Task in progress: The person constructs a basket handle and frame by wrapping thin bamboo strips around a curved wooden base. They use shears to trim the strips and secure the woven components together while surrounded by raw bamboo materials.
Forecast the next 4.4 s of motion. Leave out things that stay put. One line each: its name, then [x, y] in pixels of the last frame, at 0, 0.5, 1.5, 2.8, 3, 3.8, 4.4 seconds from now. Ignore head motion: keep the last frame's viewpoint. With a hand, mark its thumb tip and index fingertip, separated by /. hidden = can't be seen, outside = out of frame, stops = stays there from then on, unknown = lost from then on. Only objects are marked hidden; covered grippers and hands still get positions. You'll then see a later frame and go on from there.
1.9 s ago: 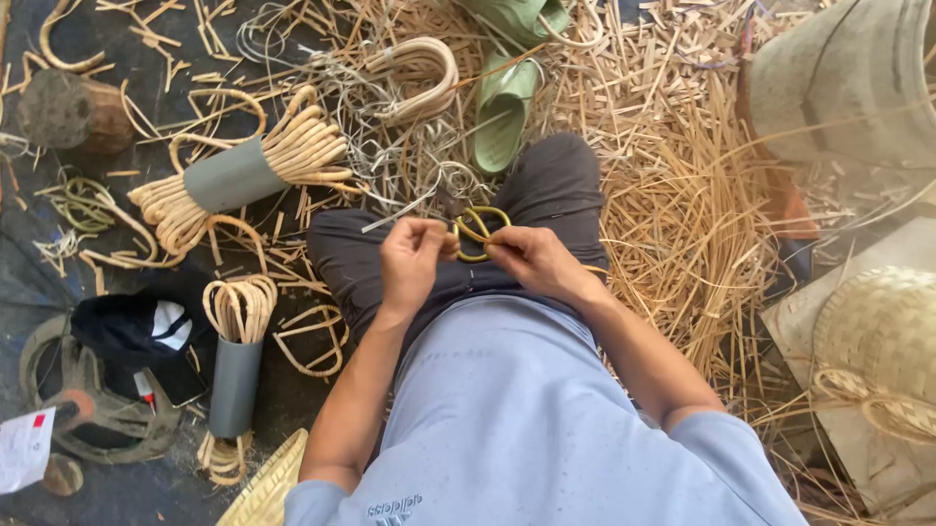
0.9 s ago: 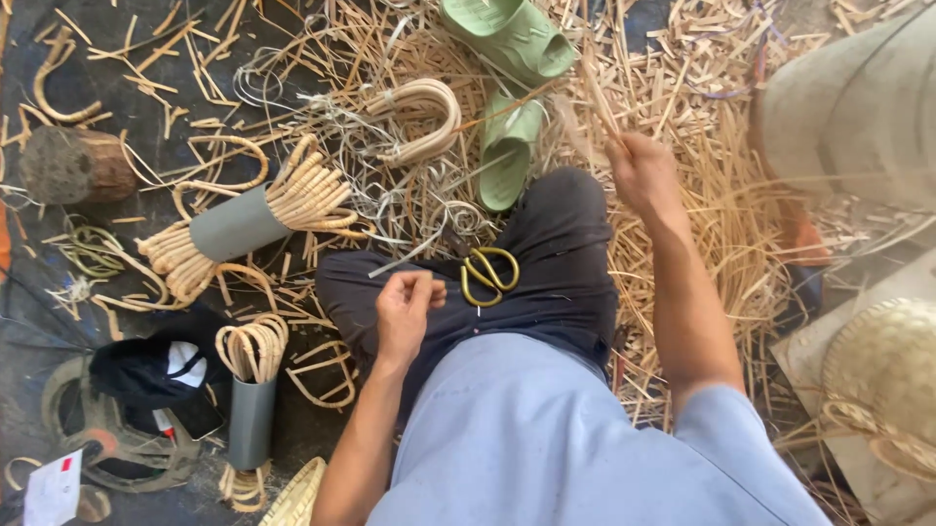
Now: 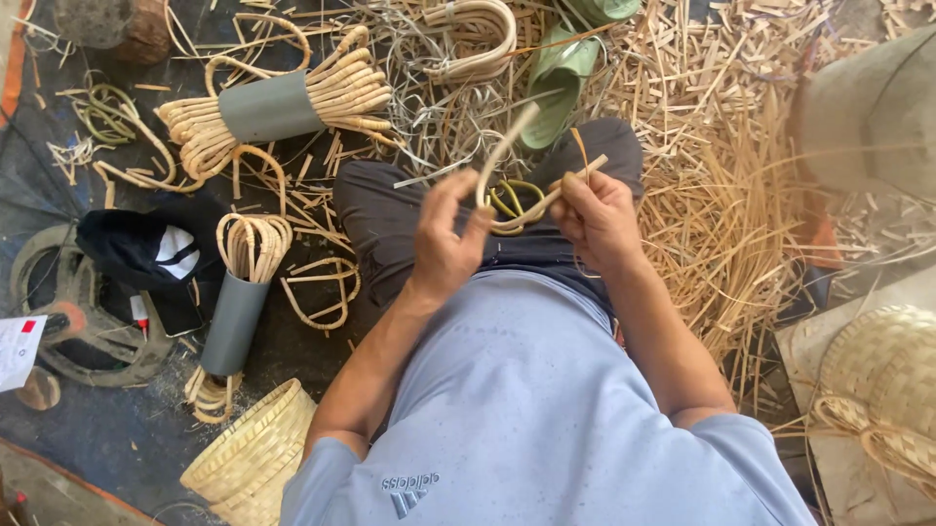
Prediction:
U-shaped pale cane handle: [497, 224] [504, 221] [534, 233] [257, 142] [263, 141] [412, 185] [418, 200]
thin orange bamboo strip: [582, 153] [616, 169] [591, 212] [537, 203] [531, 212] [645, 105] [675, 132]
left hand: [488, 208]/[472, 176] [524, 212]/[520, 209] [538, 222]/[538, 220] [240, 134]/[232, 134] [247, 136]/[234, 128] [402, 175]/[398, 176] [411, 193]/[411, 192]
right hand: [569, 178]/[561, 191] [617, 194]/[614, 191] [590, 239]/[591, 240] [633, 244]/[643, 244] [616, 254]/[629, 254] [706, 239]/[706, 244] [764, 171]/[760, 181]

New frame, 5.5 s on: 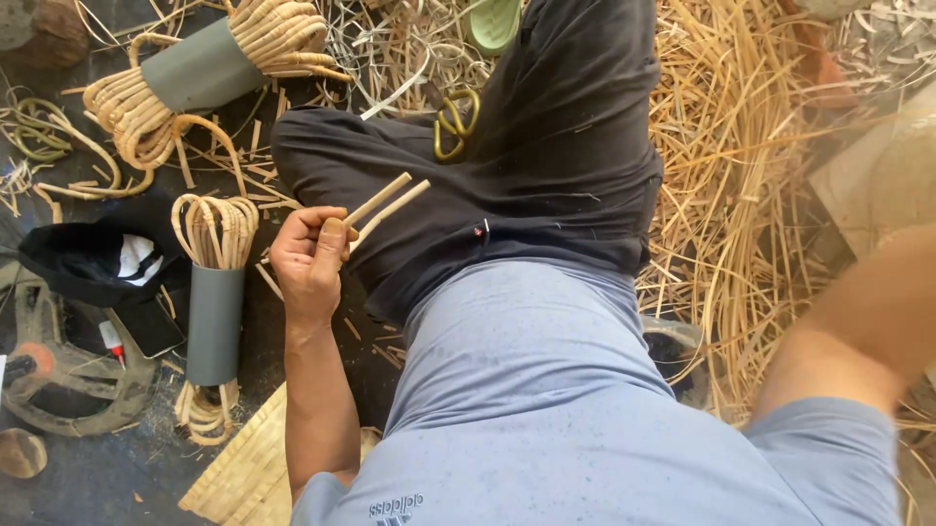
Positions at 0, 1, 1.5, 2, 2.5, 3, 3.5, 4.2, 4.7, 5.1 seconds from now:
U-shaped pale cane handle: [348, 229] [526, 263] [368, 199] [395, 183] [488, 197] [306, 242] [445, 177] [473, 172] [478, 183] [493, 174]
thin orange bamboo strip: hidden [523, 204] [509, 161] [587, 194] [476, 151] [801, 205] [626, 63] [664, 67] [509, 168] [510, 164]
left hand: [337, 220]/[341, 216] [531, 205]/[532, 172] [347, 147]/[358, 150] [386, 132]/[390, 137] [490, 155]/[490, 162] [299, 169]/[309, 157] [457, 176]/[451, 160] [479, 175]/[470, 160] [497, 188]/[481, 156] [502, 184]/[494, 155]
right hand: [915, 83]/[892, 95] [590, 202]/[601, 192] [668, 173]/[669, 174] [813, 206]/[824, 192] [501, 184]/[486, 137] [841, 67]/[834, 54] [646, 74]/[649, 66] [708, 96]/[691, 77] [540, 164]/[526, 153] [540, 164]/[522, 156]

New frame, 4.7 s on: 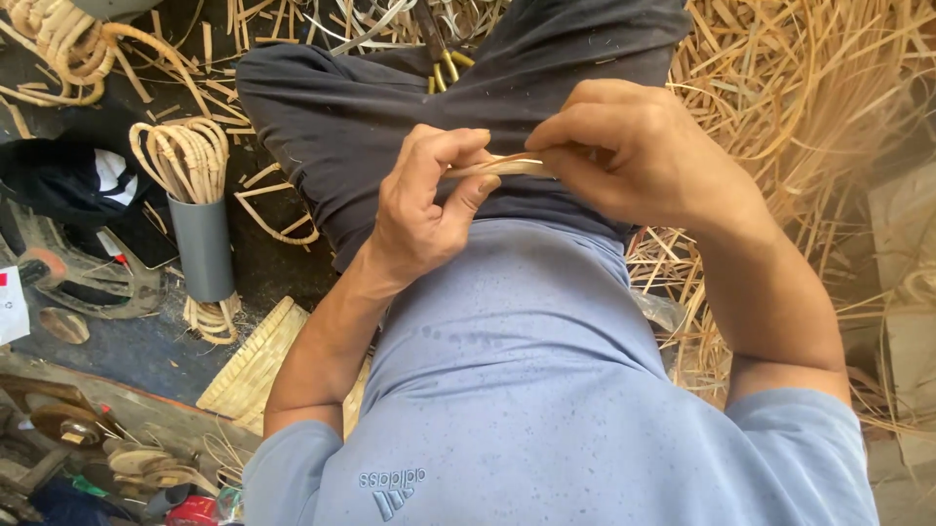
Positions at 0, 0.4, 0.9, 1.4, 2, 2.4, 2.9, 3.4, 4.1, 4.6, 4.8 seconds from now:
U-shaped pale cane handle: [471, 169] [490, 166] [500, 163] [451, 133] [470, 111] [479, 112] [487, 117] [515, 150] [497, 138] [496, 132] [500, 150]
thin orange bamboo strip: [512, 156] [513, 155] [514, 154] [546, 105] [514, 135] [520, 230] [529, 239] [629, 121] [583, 152] [640, 149] [543, 168]
left hand: [494, 176]/[478, 138] [500, 177]/[493, 146] [500, 171]/[492, 147] [456, 137]/[445, 129] [476, 114]/[470, 102] [484, 113]/[475, 107] [492, 120]/[484, 114] [520, 163]/[507, 150] [499, 140]/[503, 129] [495, 125]/[499, 117] [510, 151]/[513, 138]
right hand: [552, 156]/[537, 141] [552, 158]/[530, 147] [551, 154]/[533, 145] [614, 106]/[611, 97] [524, 159]/[531, 157] [507, 197]/[508, 214] [502, 162]/[493, 140] [510, 121]/[521, 117] [667, 54]/[685, 36] [500, 174]/[489, 165] [516, 143]/[514, 126]

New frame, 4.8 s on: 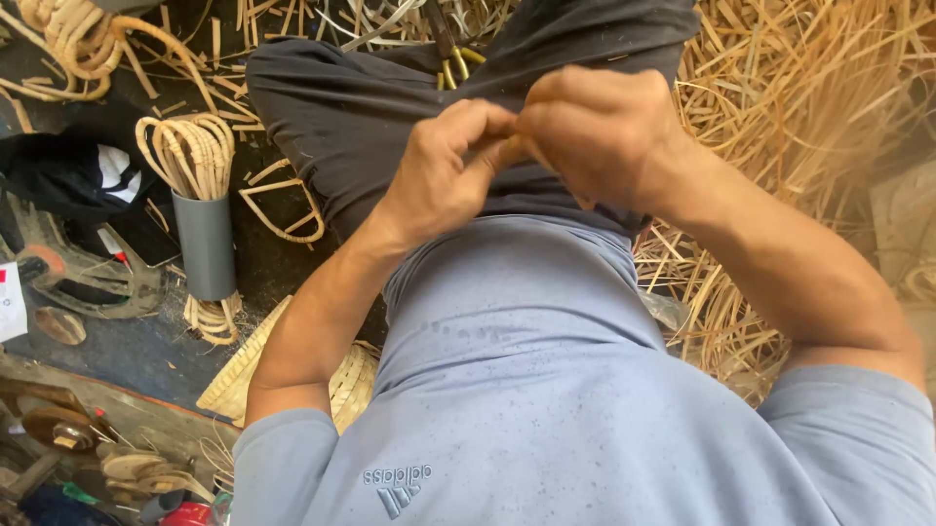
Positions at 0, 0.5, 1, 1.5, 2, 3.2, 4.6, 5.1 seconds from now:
U-shaped pale cane handle: [506, 146] [517, 155] [527, 154] [510, 132] [515, 122] [520, 125] [533, 135] [503, 88]
thin orange bamboo strip: [548, 164] [640, 85] [644, 100] [685, 132] [538, 246] [611, 144] [539, 167] [615, 125]
left hand: [516, 147]/[519, 134] [515, 162]/[512, 144] [522, 160]/[526, 152] [510, 135]/[516, 123] [512, 126]/[518, 114] [515, 127]/[521, 115] [527, 139]/[531, 124] [495, 97]/[502, 87]
right hand: [523, 137]/[521, 121] [517, 123]/[525, 144] [521, 126]/[526, 147] [654, 115]/[648, 127] [520, 166]/[511, 154] [694, 139]/[699, 162] [525, 91]/[546, 114] [709, 123]/[698, 124]

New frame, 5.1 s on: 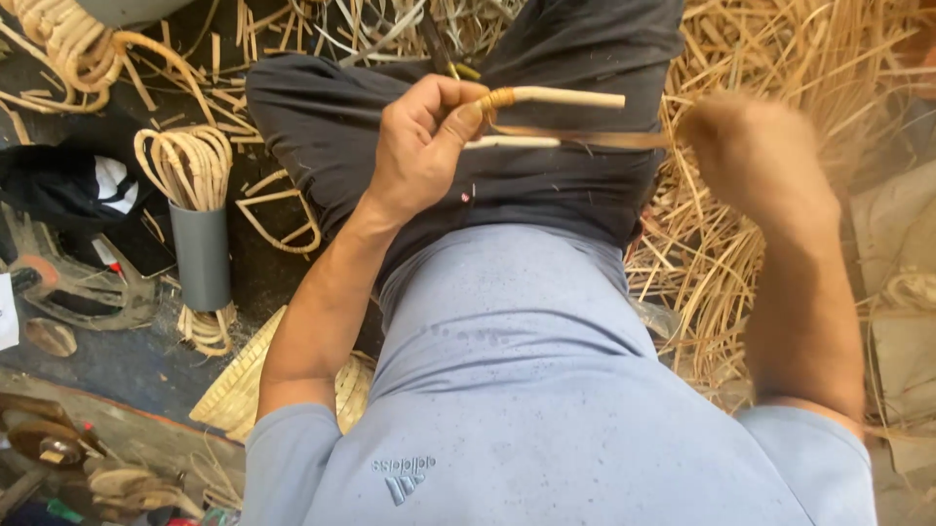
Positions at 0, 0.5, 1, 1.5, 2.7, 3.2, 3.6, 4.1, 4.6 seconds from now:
U-shaped pale cane handle: [486, 102] [505, 114] [531, 157] [510, 135] [526, 156] [539, 150] [496, 101] [524, 119] [543, 149]
thin orange bamboo strip: [592, 137] [533, 237] [609, 144] [609, 104] [604, 182] [639, 112] [558, 187] [557, 245] [655, 105]
left hand: [479, 111]/[486, 101] [495, 121]/[503, 110] [524, 166]/[514, 149] [506, 139]/[504, 126] [531, 157]/[537, 138] [528, 153]/[535, 138] [486, 108]/[492, 99] [517, 126]/[525, 116] [530, 158]/[527, 133]
right hand: [680, 135]/[670, 136] [514, 164]/[500, 148] [524, 124]/[531, 119] [581, 96]/[580, 81] [538, 144]/[547, 126] [525, 123]/[533, 123] [694, 82]/[702, 73] [519, 154]/[520, 137] [535, 116]/[545, 117]

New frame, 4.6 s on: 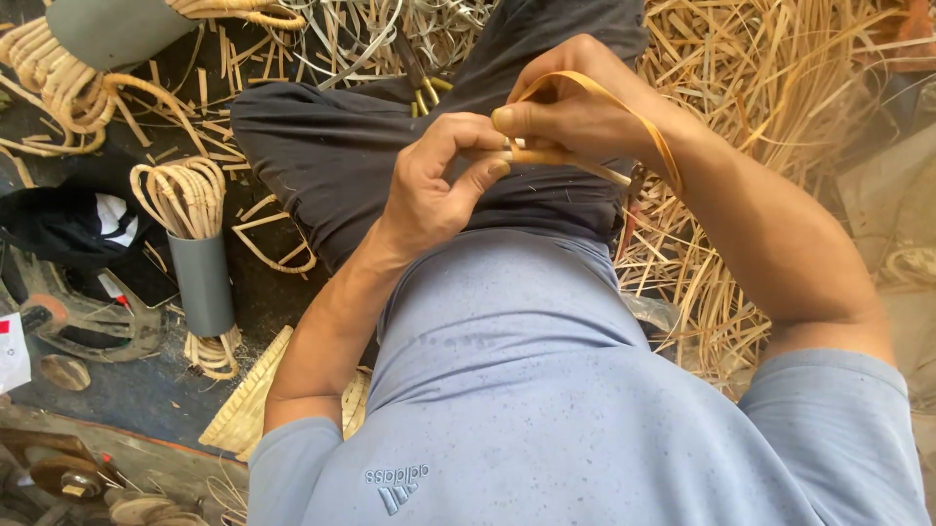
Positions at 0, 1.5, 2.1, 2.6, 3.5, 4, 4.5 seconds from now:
U-shaped pale cane handle: [515, 156] [510, 152] [484, 112] [500, 128] [490, 104] [476, 81] [504, 95]
thin orange bamboo strip: [622, 105] [620, 89] [540, 195] [534, 235] [613, 62] [547, 186] [507, 119]
left hand: [504, 166]/[498, 142] [501, 161]/[493, 138] [477, 121]/[482, 109] [500, 131]/[505, 121] [479, 114]/[484, 101] [463, 93]/[472, 83] [490, 103]/[500, 90]
right hand: [506, 125]/[518, 125] [505, 112]/[513, 115] [698, 74]/[727, 73] [501, 151]/[499, 144] [628, 42]/[619, 48] [606, 228]/[603, 207] [522, 146]/[509, 124]

